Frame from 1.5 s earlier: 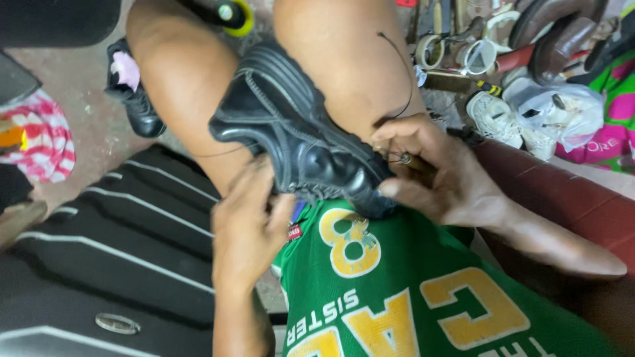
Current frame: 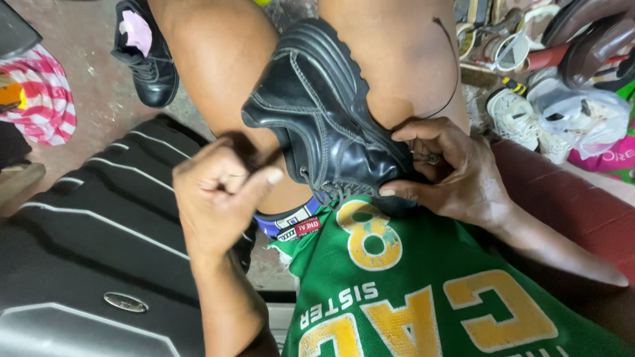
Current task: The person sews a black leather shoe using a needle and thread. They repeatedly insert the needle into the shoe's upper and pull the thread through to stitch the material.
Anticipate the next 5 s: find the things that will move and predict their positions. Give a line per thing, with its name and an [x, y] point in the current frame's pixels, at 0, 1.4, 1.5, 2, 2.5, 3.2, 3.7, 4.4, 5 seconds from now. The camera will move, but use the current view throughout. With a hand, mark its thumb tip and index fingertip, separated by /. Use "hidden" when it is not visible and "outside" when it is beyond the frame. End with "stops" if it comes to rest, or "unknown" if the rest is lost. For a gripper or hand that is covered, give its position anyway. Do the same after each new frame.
black leather shoe: [327, 119] [314, 113] [313, 114] [313, 112] [312, 114] [314, 115] [302, 121] [305, 117] [330, 108]
wooden-handled stitching needle (awl): [431, 159] [422, 162] [422, 163] [426, 157] [426, 159] [462, 151] hidden hidden [407, 99]
black sewing thread: [455, 74] [437, 75] [436, 77] [437, 78] [435, 79] [454, 82] [436, 93] [322, 95] [212, 97]
left hand: [274, 166]/[237, 186] [324, 184]/[320, 123] [326, 183]/[319, 134] [330, 189]/[327, 143] [329, 181]/[331, 147] [311, 188]/[315, 156] [309, 177]/[315, 156] [312, 180]/[319, 152] [322, 122]/[312, 131]
right hand: [387, 189]/[401, 136] [398, 190]/[397, 136] [395, 186]/[397, 134] [395, 177]/[397, 131] [398, 182]/[397, 136] [430, 190]/[422, 144] [484, 146]/[494, 131] [459, 152]/[462, 128] [389, 113]/[383, 54]

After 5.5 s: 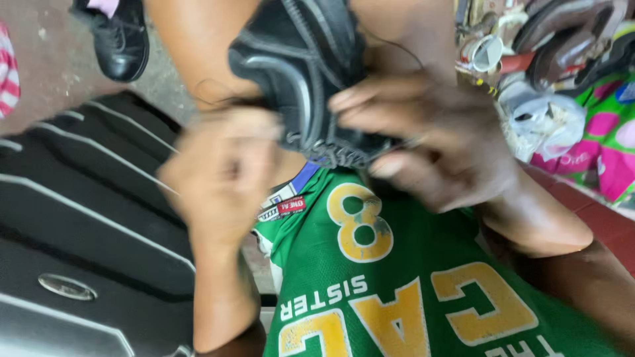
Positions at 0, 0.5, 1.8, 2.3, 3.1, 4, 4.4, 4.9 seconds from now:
black leather shoe: [313, 84] [315, 78] [348, 71] [344, 76] [337, 63] [312, 94] [313, 95] [347, 85]
wooden-handled stitching needle (awl): hidden hidden [434, 163] [423, 191] [409, 194] [369, 213] [371, 224] [403, 210]
black sewing thread: [213, 87] [214, 125] [214, 125] [175, 100] [223, 69] [223, 69] [197, 108] [382, 60]
left hand: [259, 122]/[253, 107] [331, 160]/[309, 110] [291, 183]/[260, 145] [247, 129]/[231, 133] [328, 163]/[345, 106] [316, 207]/[310, 181] [304, 159]/[299, 157] [215, 120]/[206, 118]
right hand: [375, 165]/[356, 118] [384, 153]/[401, 142] [386, 147]/[411, 149] [386, 158]/[409, 164] [380, 174]/[387, 167] [376, 195]/[362, 190] [382, 197]/[371, 198] [407, 195]/[405, 181]

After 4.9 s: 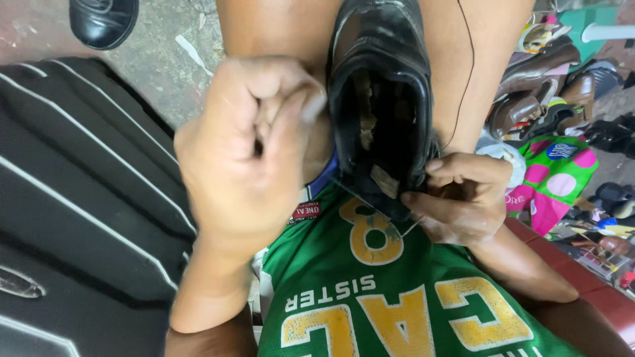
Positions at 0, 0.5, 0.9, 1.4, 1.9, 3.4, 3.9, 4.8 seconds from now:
black leather shoe: [381, 99] [362, 83] [363, 102] [377, 83] [310, 117] [305, 110] [312, 122] [311, 120]
wooden-handled stitching needle (awl): [415, 224] [382, 212] [360, 226] [374, 230] [449, 162] hidden [425, 162] [432, 165]
black sewing thread: [469, 74] [498, 63] [435, 79] [441, 97] [377, 111] [383, 129] [384, 127] [381, 134]
left hand: [310, 92]/[299, 89] [416, 204]/[409, 150] outside [370, 142]/[366, 130] [322, 166]/[322, 140] [314, 178]/[319, 155] [337, 170]/[331, 153] [320, 182]/[328, 151]
right hand: [421, 211]/[420, 197] [385, 192]/[380, 182] [379, 207]/[365, 187] [381, 213]/[372, 192] [450, 172]/[445, 161] [447, 162]/[444, 155] [458, 176]/[443, 153] [448, 170]/[450, 167]

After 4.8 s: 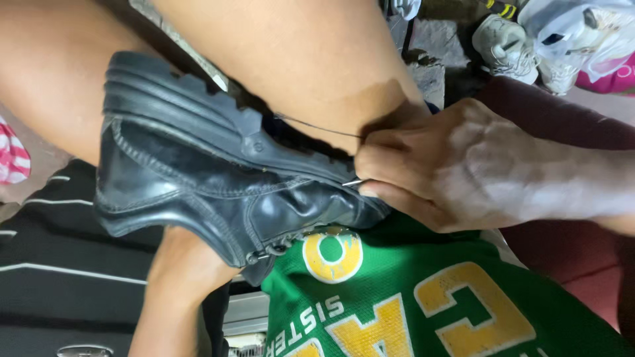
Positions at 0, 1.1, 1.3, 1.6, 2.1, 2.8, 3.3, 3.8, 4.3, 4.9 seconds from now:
black leather shoe: [223, 169] [235, 158] [231, 147] [231, 141] [228, 144] [226, 152] [218, 153] [225, 137] [228, 150] [224, 149]
wooden-handled stitching needle (awl): [355, 182] [361, 175] [359, 171] [355, 171] [352, 165] [428, 120] [420, 148] [413, 176] [443, 198] [419, 195]
black sewing thread: [322, 128] [330, 127] [328, 124] [326, 124] [320, 119] [382, 139] [378, 142] [367, 138] [400, 158] [386, 113]
left hand: [259, 226]/[258, 187] [215, 197]/[221, 197] [270, 208]/[257, 170] [274, 208]/[263, 165] [273, 204]/[267, 170] [270, 212]/[257, 174] [372, 205]/[355, 183] [335, 195]/[329, 176] [364, 205]/[375, 142] [392, 216]/[327, 100]
right hand: [374, 185]/[383, 173] [393, 182]/[388, 172] [385, 175]/[387, 171] [387, 171]/[380, 171] [388, 158]/[381, 156] [425, 149]/[482, 107] [419, 186]/[459, 138] [386, 194]/[388, 169] [421, 227]/[426, 213] [450, 92]/[444, 77]

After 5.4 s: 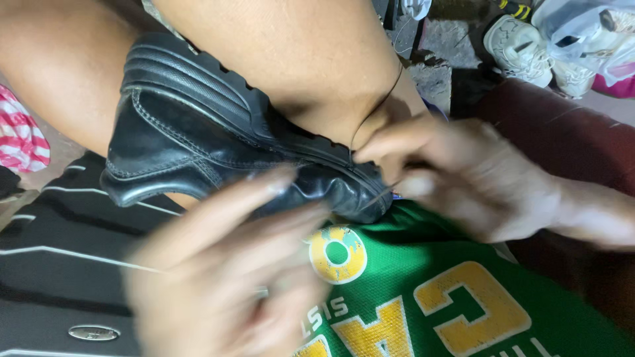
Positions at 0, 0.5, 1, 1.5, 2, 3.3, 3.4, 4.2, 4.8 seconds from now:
black leather shoe: [233, 139] [233, 149] [229, 153] [232, 157] [234, 147] [223, 152] [221, 153] [236, 157] [240, 163]
wooden-handled stitching needle (awl): [389, 190] [378, 170] [370, 174] [378, 167] [373, 168] [290, 172] [282, 175] [345, 164] [341, 167]
black sewing thread: [382, 101] [387, 94] [394, 101] [390, 92] hidden hidden hidden hidden [337, 153]
left hand: [307, 230]/[298, 187] [247, 211]/[211, 190] [38, 213]/[61, 250] [256, 220]/[238, 206] [224, 186]/[210, 218] [273, 224]/[257, 182] [273, 222]/[257, 184] [273, 200]/[262, 164] [283, 208]/[272, 183]
right hand: [386, 183]/[356, 147] [346, 219]/[340, 143] [337, 207]/[333, 145] [372, 212]/[351, 120] [386, 191]/[388, 164] [285, 185]/[311, 190] [276, 183]/[304, 189] [395, 170]/[362, 150] [393, 178]/[357, 158]

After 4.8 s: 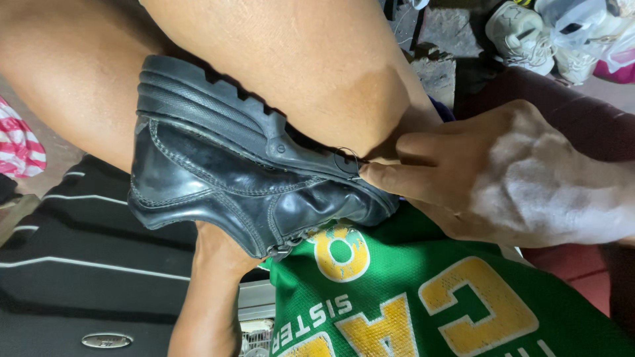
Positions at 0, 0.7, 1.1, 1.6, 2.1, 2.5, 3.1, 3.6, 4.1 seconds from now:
wooden-handled stitching needle (awl): [355, 178] [355, 182] [355, 185] [356, 181] [362, 181] [357, 183] [352, 183] [378, 168] [405, 152]
left hand: [293, 213]/[280, 187] [289, 211]/[282, 184] [260, 220]/[248, 203] [248, 235]/[242, 227] [195, 231]/[199, 240] [283, 220]/[266, 188] [287, 222]/[270, 192] [284, 223]/[272, 185] [284, 223]/[262, 178]
right hand: [408, 190]/[371, 168] [374, 177]/[371, 161] [373, 187]/[378, 174] [371, 185]/[383, 177] [384, 190]/[392, 179] [390, 179]/[378, 176] [373, 182]/[372, 178] [379, 172]/[380, 164] [404, 170]/[443, 136]

